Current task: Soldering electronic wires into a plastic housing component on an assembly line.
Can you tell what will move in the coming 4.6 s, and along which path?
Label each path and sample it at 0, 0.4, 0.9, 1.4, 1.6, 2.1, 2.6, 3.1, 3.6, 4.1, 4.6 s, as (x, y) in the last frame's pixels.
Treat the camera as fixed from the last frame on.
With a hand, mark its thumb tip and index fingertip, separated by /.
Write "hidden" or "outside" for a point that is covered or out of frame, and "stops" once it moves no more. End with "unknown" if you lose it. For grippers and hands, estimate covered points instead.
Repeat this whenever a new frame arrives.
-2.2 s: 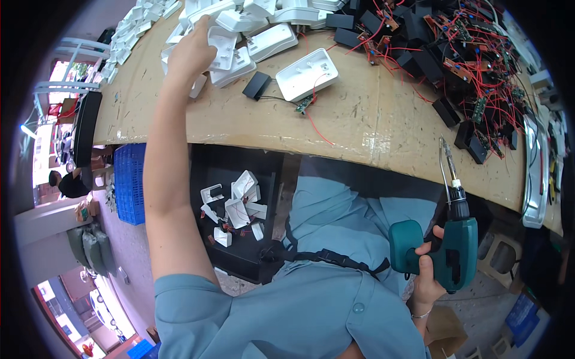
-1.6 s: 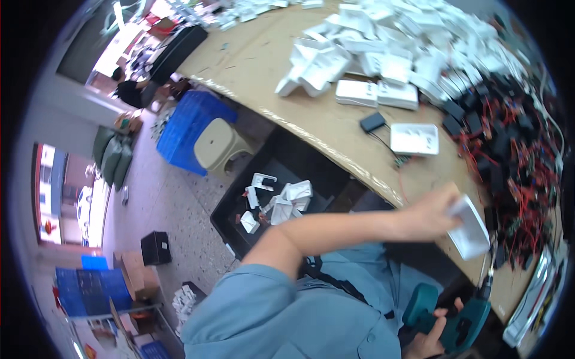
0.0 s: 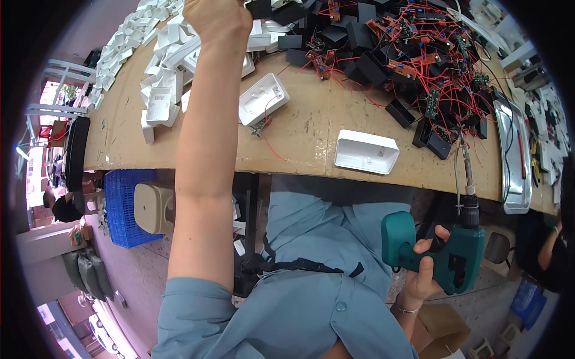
teal soldering gun: (458, 251) (454, 245) (451, 243) (450, 243) (450, 244) (454, 245) (453, 242) (455, 241) (453, 241) (419, 200) (417, 189)
circuit board with red wires and black box: (259, 9) (304, 43) (334, 82) (296, 50) (304, 52) (349, 76) (320, 51) (294, 32) (264, 44) (348, 150) (332, 184)
left hand: outside (291, 27)/(298, 26) (337, 70)/(338, 64) (263, 35)/(277, 38) (281, 39)/(291, 43) (342, 76)/(343, 59) (295, 4)/outside outside outside (334, 160)/(342, 151) (309, 185)/(327, 180)
right hand: (427, 256)/(455, 230) (421, 250)/(449, 223) (418, 249)/(448, 220) (418, 248)/(447, 220) (418, 248)/(447, 220) (421, 252)/(452, 219) (420, 248)/(451, 217) (417, 249)/(448, 219) (415, 248)/(443, 217) (420, 234)/(400, 171) (430, 220)/(402, 160)

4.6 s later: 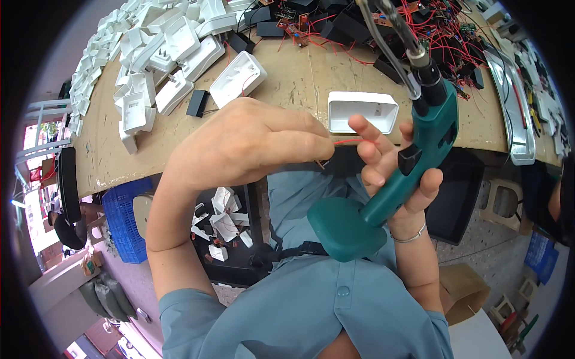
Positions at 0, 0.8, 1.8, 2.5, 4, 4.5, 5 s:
teal soldering gun: (426, 144) (437, 158) (456, 165) (455, 177) (460, 226) (441, 237) (435, 218)
white plastic housing: (362, 112) (362, 112) (362, 112) (362, 112) (362, 112) (370, 111) (375, 111)
circuit board with red wires and black box: (329, 153) (313, 150) (332, 100) (369, 171) (277, 110) (273, 110) (278, 110)
left hand: (302, 158)/(322, 149) (302, 138)/(329, 117) (328, 91)/(339, 86) (371, 173)/(377, 171) (360, 144)/(365, 137) (359, 127)/(361, 121) (365, 121)/(360, 117)
right hand: (446, 177)/(402, 113) (445, 202)/(416, 140) (456, 196)/(437, 142) (405, 190)/(439, 147) (416, 234)/(436, 199) (406, 254)/(421, 221) (398, 241)/(413, 210)

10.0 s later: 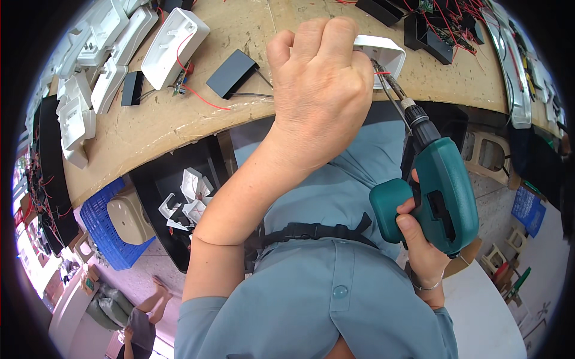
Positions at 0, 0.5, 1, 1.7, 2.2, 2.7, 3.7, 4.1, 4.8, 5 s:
teal soldering gun: (445, 187) (447, 193) (442, 192) (432, 191) (435, 186) (444, 196) (473, 208) (473, 207) (449, 217) (443, 210)
white plastic housing: (373, 57) (373, 57) (373, 57) (374, 58) (374, 58) (374, 58) (363, 57) (363, 61) (355, 55) (355, 55)
left hand: (354, 79)/(346, 77) (352, 79)/(347, 76) (353, 78)/(347, 73) (354, 78)/(348, 78) (355, 79)/(348, 78) (353, 78)/(348, 77) (360, 83)/(360, 73) (351, 98)/(370, 83) (352, 82)/(364, 76) (355, 73)/(360, 66)
right hand: (397, 221)/(425, 175) (400, 223)/(426, 180) (394, 220)/(417, 186) (388, 214)/(414, 183) (392, 221)/(422, 185) (396, 225)/(426, 189) (429, 230)/(451, 188) (429, 226)/(453, 186) (403, 236)/(425, 196) (398, 231)/(419, 192)

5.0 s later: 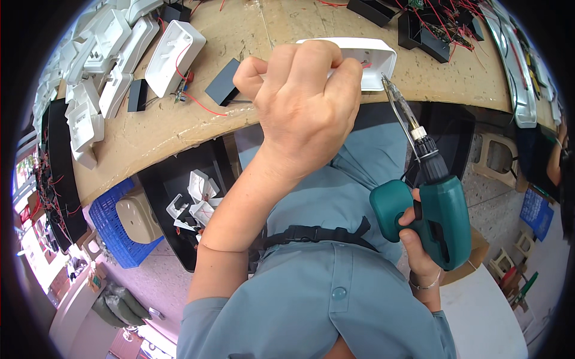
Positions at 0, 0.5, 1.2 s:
teal soldering gun: (442, 213) (432, 198) (431, 187)
left hand: (348, 76)/(351, 69) (352, 65)/(348, 66) (352, 69)/(348, 64)
right hand: (396, 234)/(418, 194) (387, 218)/(402, 189) (384, 208)/(400, 191)

